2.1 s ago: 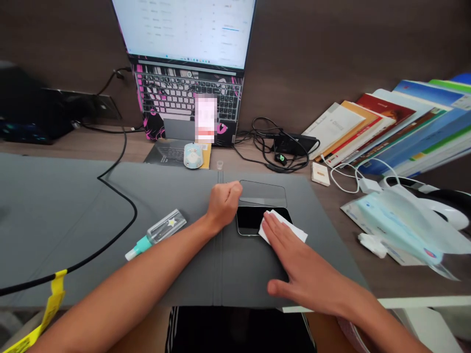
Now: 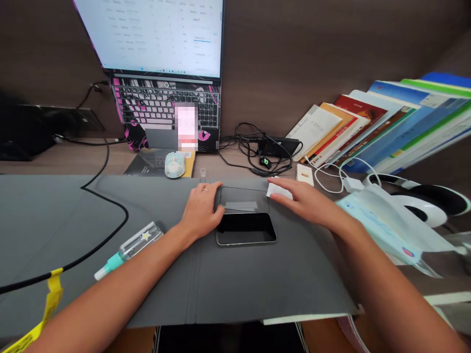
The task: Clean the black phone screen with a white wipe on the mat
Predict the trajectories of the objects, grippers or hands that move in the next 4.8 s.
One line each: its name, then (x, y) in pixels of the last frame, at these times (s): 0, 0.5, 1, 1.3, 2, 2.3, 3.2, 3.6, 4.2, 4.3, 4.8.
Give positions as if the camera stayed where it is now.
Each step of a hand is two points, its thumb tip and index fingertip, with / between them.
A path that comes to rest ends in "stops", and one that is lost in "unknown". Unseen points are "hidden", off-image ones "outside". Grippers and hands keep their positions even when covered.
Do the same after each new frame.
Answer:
clear glass screen protector: (244, 200) (242, 200) (244, 200) (243, 204) (244, 219) (246, 225) (247, 228) (245, 229) (246, 227) (245, 228) (242, 230)
left hand: (217, 205)/(222, 186) (220, 204)/(226, 186) (221, 193)/(227, 187) (222, 193)/(230, 193) (226, 212)/(233, 203) (240, 235)/(237, 203) (230, 249)/(230, 216) (229, 247)/(228, 217) (229, 246)/(228, 217) stops
right hand: (270, 194)/(264, 182) (258, 195)/(252, 184) (261, 192)/(253, 184) (262, 195)/(257, 198) (257, 222)/(260, 217) (256, 229)/(257, 220) (257, 239)/(244, 221) (257, 239)/(237, 219) (256, 238)/(236, 219) (256, 238)/(237, 220) (264, 203)/(254, 199)

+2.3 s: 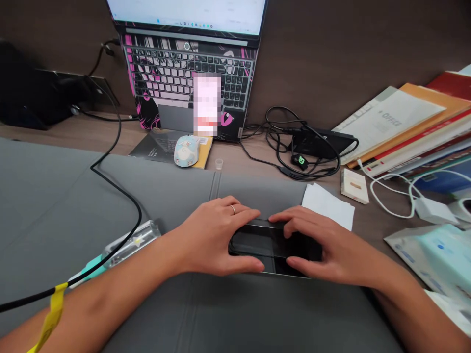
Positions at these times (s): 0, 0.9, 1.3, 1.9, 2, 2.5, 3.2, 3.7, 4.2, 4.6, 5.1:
clear glass screen protector: (271, 245) (271, 250) (269, 250) (270, 248) (269, 249) (264, 251) (264, 253) (269, 250) stops
left hand: (264, 264)/(262, 213) (246, 277)/(249, 228) (244, 274)/(247, 229) (245, 273)/(247, 228) (245, 273)/(248, 228) (245, 268)/(250, 227) (242, 269)/(250, 229) (251, 273)/(250, 227) (250, 257)/(248, 231) stops
right hand: (287, 256)/(290, 243) (286, 270)/(270, 240) (285, 269)/(260, 236) (284, 267)/(259, 235) (285, 268)/(260, 236) (309, 225)/(292, 215) (293, 257)/(284, 234) (291, 253)/(280, 230) (311, 235)/(304, 236) (297, 246)/(287, 260) (297, 244)/(296, 262)

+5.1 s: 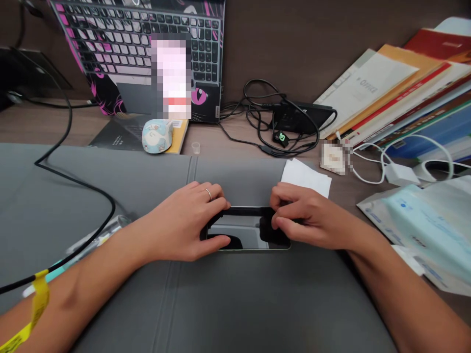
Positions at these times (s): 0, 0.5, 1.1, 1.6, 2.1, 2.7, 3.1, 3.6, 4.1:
left hand: (230, 237)/(228, 212) (236, 253)/(226, 213) (232, 249)/(226, 211) stops
right hand: (274, 219)/(274, 235) (257, 229)/(246, 225) (236, 261)/(225, 224) (238, 275)/(223, 226) (273, 270)/(261, 229) (334, 237)/(281, 232) (311, 226)/(289, 233) (278, 215)/(295, 233) (277, 213)/(284, 231)

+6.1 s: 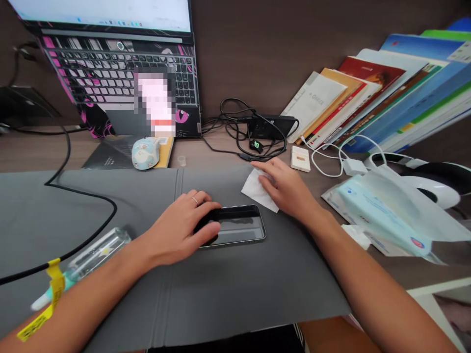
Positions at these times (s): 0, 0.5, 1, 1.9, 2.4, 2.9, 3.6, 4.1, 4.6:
white wipe: (261, 189) (236, 218) (216, 225) (211, 234) (217, 232) (215, 241) (207, 235) (218, 245) (231, 246)
left hand: (220, 224)/(222, 207) (198, 205)/(202, 206) (193, 193)/(191, 203) (183, 186)/(188, 199) (181, 182)/(184, 195) (182, 181)/(185, 196) (194, 187)/(193, 193) (199, 195)/(194, 189) (196, 186)/(191, 199)
right hand: (262, 174)/(251, 162) (239, 199)/(232, 193) (204, 220)/(215, 226) (204, 215)/(213, 222) (206, 211)/(215, 217) (206, 218)/(217, 225) (200, 213)/(213, 220) (204, 218)/(222, 229) (215, 219)/(232, 233)

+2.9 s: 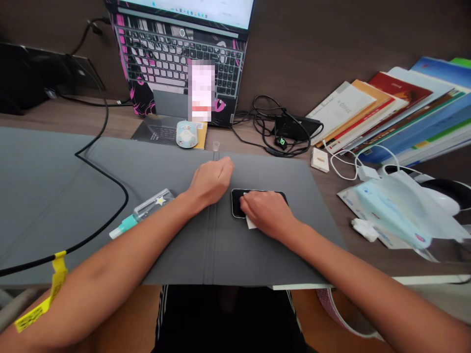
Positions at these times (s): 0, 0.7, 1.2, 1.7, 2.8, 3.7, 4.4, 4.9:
white wipe: (251, 218) (245, 212) (256, 221) (266, 223) (237, 221) (307, 197) (291, 210) (291, 210)
left hand: (230, 163)/(228, 177) (235, 171)/(230, 176) (236, 179)/(230, 173) (237, 170)/(229, 181) (233, 169)/(229, 185) (246, 185)/(239, 186) (253, 217)/(252, 195) (245, 214)/(255, 192)
right hand: (241, 199)/(247, 207) (237, 193)/(244, 202) (242, 198)/(252, 211) (250, 200)/(261, 215) (227, 198)/(236, 210) (298, 175)/(310, 194) (292, 206)/(282, 209) unknown

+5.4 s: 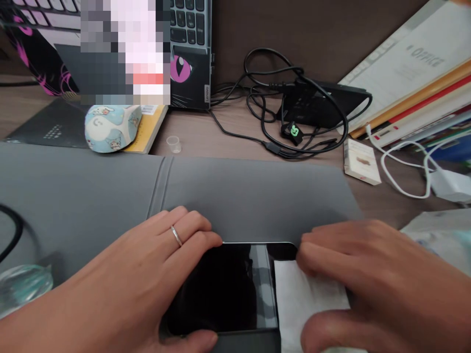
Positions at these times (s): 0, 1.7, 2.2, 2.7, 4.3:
white wipe: (309, 302) (291, 301) (289, 302) (291, 294) hidden
left hand: (198, 301)/(224, 247) (204, 311)/(228, 251) (202, 307)/(224, 253) (195, 303)/(227, 251) (170, 216)/(154, 243)

